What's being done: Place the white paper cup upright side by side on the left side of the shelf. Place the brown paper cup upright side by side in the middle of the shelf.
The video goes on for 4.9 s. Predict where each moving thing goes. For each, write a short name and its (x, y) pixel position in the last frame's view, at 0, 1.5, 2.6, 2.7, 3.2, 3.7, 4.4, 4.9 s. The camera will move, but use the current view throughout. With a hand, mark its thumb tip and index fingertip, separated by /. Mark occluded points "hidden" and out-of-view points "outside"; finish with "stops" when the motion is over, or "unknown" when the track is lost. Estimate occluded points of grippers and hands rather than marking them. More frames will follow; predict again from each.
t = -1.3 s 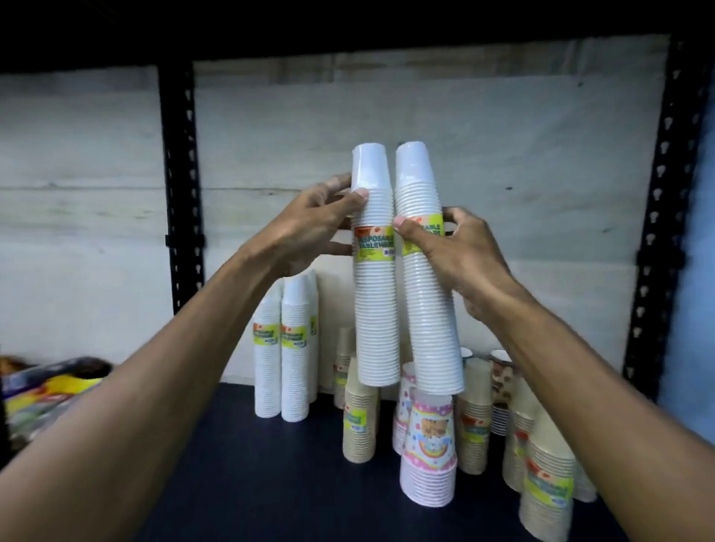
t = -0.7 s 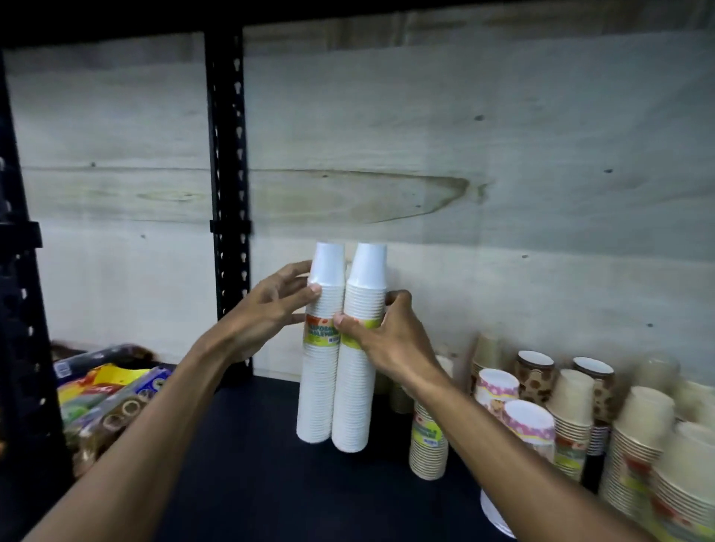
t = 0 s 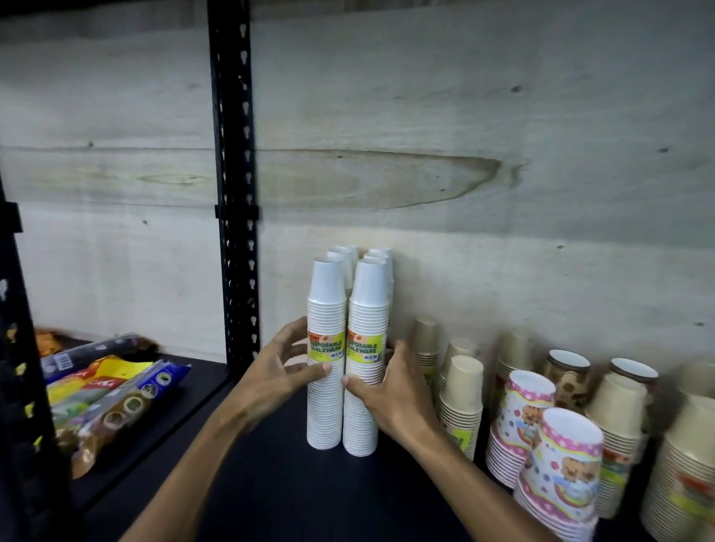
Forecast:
tall white paper cup stack: (325, 355) (320, 351) (338, 332) stops
tall white paper cup stack: (365, 358) (366, 354) (461, 378) stops
brown paper cup stack: (425, 352) (425, 352) (425, 352) (425, 352) (424, 365) (451, 335) (447, 343) (460, 338)
brown paper cup stack: (512, 360) (512, 360) hidden hidden (508, 362) (488, 368) (472, 377) (467, 379)
left hand: (330, 370)/(318, 319) (339, 431)/(335, 377) (447, 323)/(443, 307) (455, 305)/(451, 293) (443, 335)/(435, 318) (462, 330)/(457, 315) (452, 333)/(455, 316) (428, 315)/(453, 319)
right hand: (341, 378)/(378, 344) (342, 421)/(378, 372) (507, 331)/(507, 320) (515, 322)/(517, 311) (505, 338)/(512, 331) (494, 330)/(498, 322) (473, 332)/(473, 327) (469, 356)/(448, 339)

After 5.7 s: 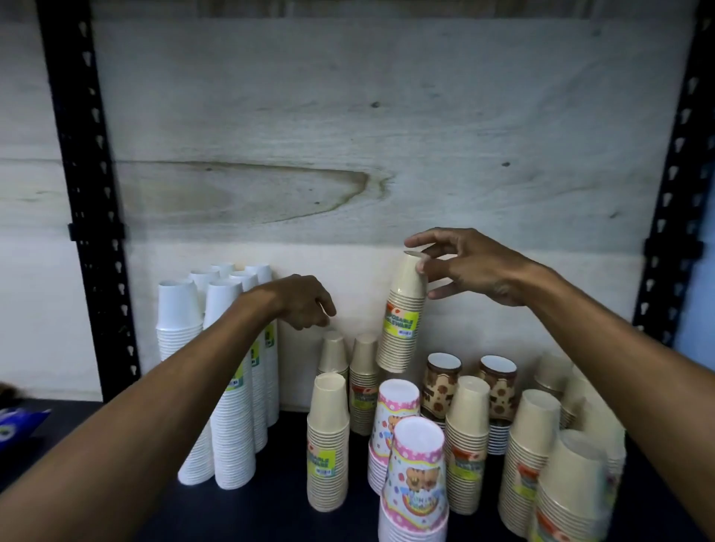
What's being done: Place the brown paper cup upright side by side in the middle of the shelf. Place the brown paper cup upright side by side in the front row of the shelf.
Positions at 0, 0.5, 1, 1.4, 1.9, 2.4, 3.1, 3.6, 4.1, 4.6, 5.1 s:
brown paper cup stack: (403, 313) (397, 359) (394, 364) (401, 388) stops
pink bear-print cup stack: (391, 427) (391, 427) (391, 427) (391, 427) (383, 429) (396, 393) (614, 348) (697, 473) (683, 513) (688, 519) (677, 499)
pink bear-print cup stack: (414, 484) (414, 484) (414, 484) (414, 484) (409, 486) (447, 435) outside outside outside outside outside
left hand: (327, 317)/(336, 312) (339, 348)/(345, 328) (337, 347)/(341, 327) (368, 336)/(365, 320) (398, 418)/(419, 379) (406, 367)/(423, 333) (641, 302)/(634, 262) outside outside/(705, 427) outside/(694, 435) (627, 362)/(589, 333)
right hand: (420, 269)/(404, 249) (413, 334)/(388, 319) (389, 346)/(381, 333) (413, 334)/(413, 331) (410, 472)/(414, 442) (466, 398)/(462, 372) outside outside outside outside (689, 402)/(686, 379)

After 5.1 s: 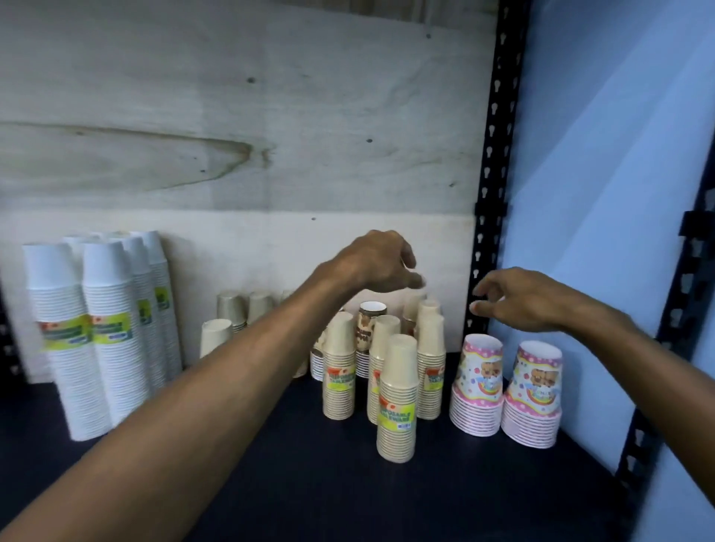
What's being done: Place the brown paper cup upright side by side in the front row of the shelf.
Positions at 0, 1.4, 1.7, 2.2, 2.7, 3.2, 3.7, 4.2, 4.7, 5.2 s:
brown paper cup stack: (216, 339) (210, 346) (217, 351) (223, 353) (225, 354) (225, 356) (219, 310) stops
brown paper cup stack: (340, 367) (252, 344) (251, 346) (256, 348) (257, 350) (256, 351) (252, 345) stops
brown paper cup stack: (381, 363) (381, 363) (381, 363) (381, 363) (381, 363) (381, 363) (381, 363) (377, 365) (348, 359) (232, 366)
brown paper cup stack: (398, 399) (398, 399) (398, 399) (398, 399) (398, 399) (398, 399) (398, 399) (395, 398) (378, 388) (301, 354)
left hand: (428, 280)/(414, 266) (220, 321)/(215, 296) (226, 327)/(221, 303) (233, 393)/(217, 352) (230, 394)/(223, 362) (231, 395)/(218, 361) (244, 337)/(214, 325) (382, 350)/(400, 306) (356, 339)/(360, 298) (235, 351)/(229, 310)
right hand: (470, 305)/(475, 293) (251, 318)/(262, 302) (246, 321)/(255, 301) (249, 366)/(278, 336) (243, 391)/(266, 361) (242, 391)/(266, 362) (314, 313)/(325, 301) (376, 365)/(394, 340) (361, 405)/(368, 363) (286, 366)/(308, 339)

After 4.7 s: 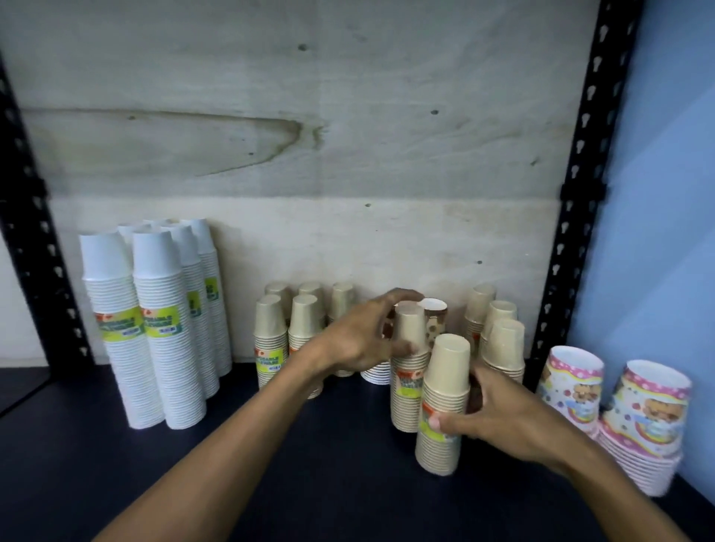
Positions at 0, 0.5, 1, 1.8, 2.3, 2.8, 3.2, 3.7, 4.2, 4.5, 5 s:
brown paper cup stack: (409, 369) (279, 367) (262, 369) stops
brown paper cup stack: (444, 406) (349, 354) (333, 345) (334, 345) (334, 345) (332, 346) (332, 346) (331, 346) (335, 333) stops
brown paper cup stack: (503, 352) (503, 352) (503, 352) (503, 352) (503, 352) (503, 352) (503, 352) (503, 352) (503, 352) (503, 352) (504, 378)
left hand: (418, 346)/(423, 298) (285, 352)/(279, 307) (274, 364)/(261, 308) (282, 412)/(251, 361) (278, 408)/(249, 359) (280, 411)/(249, 358) (282, 411)/(253, 364) (284, 411)/(252, 368) (290, 374)/(261, 354) (445, 367)/(423, 339) (522, 406)/(481, 358)
right hand: (426, 427)/(431, 374) (338, 367)/(361, 338) (326, 374)/(354, 335) (328, 385)/(351, 356) (330, 385)/(353, 354) (332, 385)/(353, 355) (331, 385)/(354, 356) (332, 385)/(353, 356) (376, 393)/(384, 379) (498, 312)/(503, 313) (490, 310)/(503, 303)

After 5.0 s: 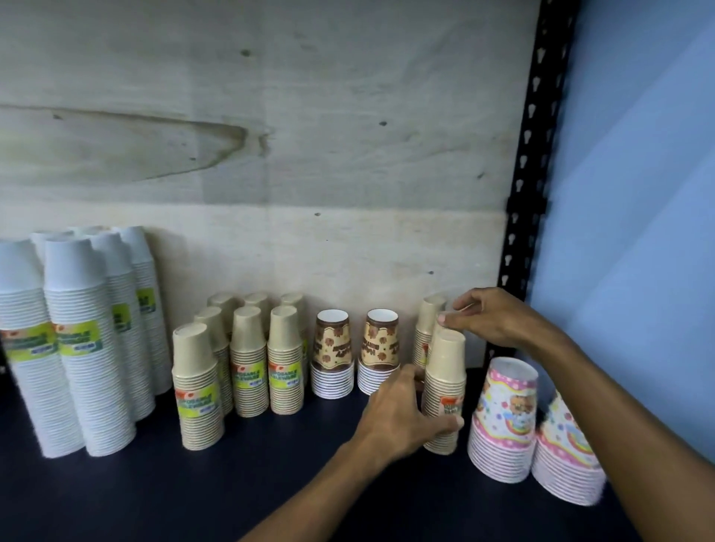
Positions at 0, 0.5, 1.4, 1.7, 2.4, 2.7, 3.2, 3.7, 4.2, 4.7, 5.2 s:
brown paper cup stack: (444, 391) (371, 399) (264, 398) (254, 395) (239, 395) (238, 393) (236, 392) stops
brown paper cup stack: (444, 324) (430, 374) (297, 386) (307, 385) (287, 387) stops
left hand: (463, 419)/(428, 370) (383, 428)/(368, 383) (278, 439)/(255, 395) (265, 436)/(250, 407) (243, 439)/(214, 446) (239, 437)/(225, 429) (239, 440)/(226, 427) (237, 442)/(220, 437) (237, 437)/(222, 429) (236, 436)/(223, 425) (237, 431)/(222, 427)
right hand: (436, 321)/(450, 314) (421, 323)/(431, 323) (291, 375)/(314, 353) (302, 434)/(313, 378) (279, 436)/(297, 388) (276, 437)/(294, 389) (272, 434)/(291, 395) (273, 436)/(292, 396) (274, 435)/(294, 393) (274, 432)/(294, 391) (275, 429)/(297, 388)

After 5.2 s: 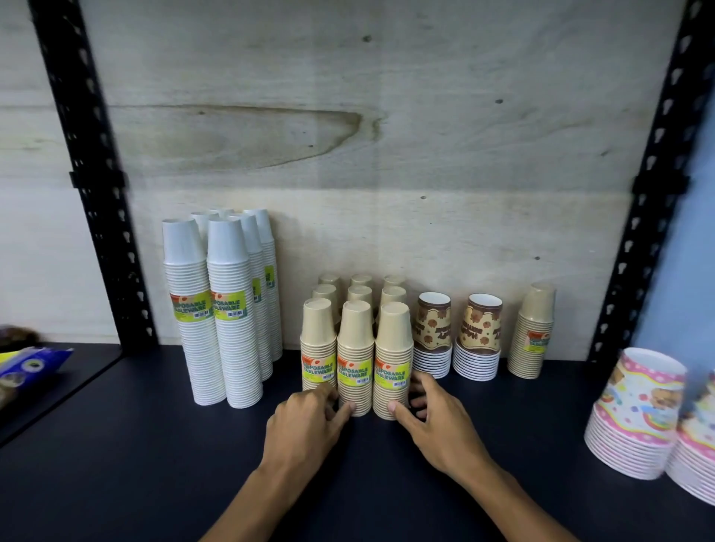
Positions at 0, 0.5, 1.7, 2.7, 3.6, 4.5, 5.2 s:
brown paper cup stack: (532, 332) (532, 332) (532, 332) (532, 334) (465, 383) (362, 390) (355, 380)
left hand: (356, 398)/(340, 394) (344, 393)/(312, 407) (355, 391)/(338, 355) (341, 413)/(319, 355) (325, 416)/(309, 372) (337, 430)/(336, 409) (339, 426)/(343, 405)
right hand: (390, 400)/(404, 364) (392, 400)/(407, 365) (382, 396)/(402, 364) (500, 345)/(544, 340) (435, 423)/(470, 397) (370, 441)/(374, 409) (362, 430)/(371, 405)

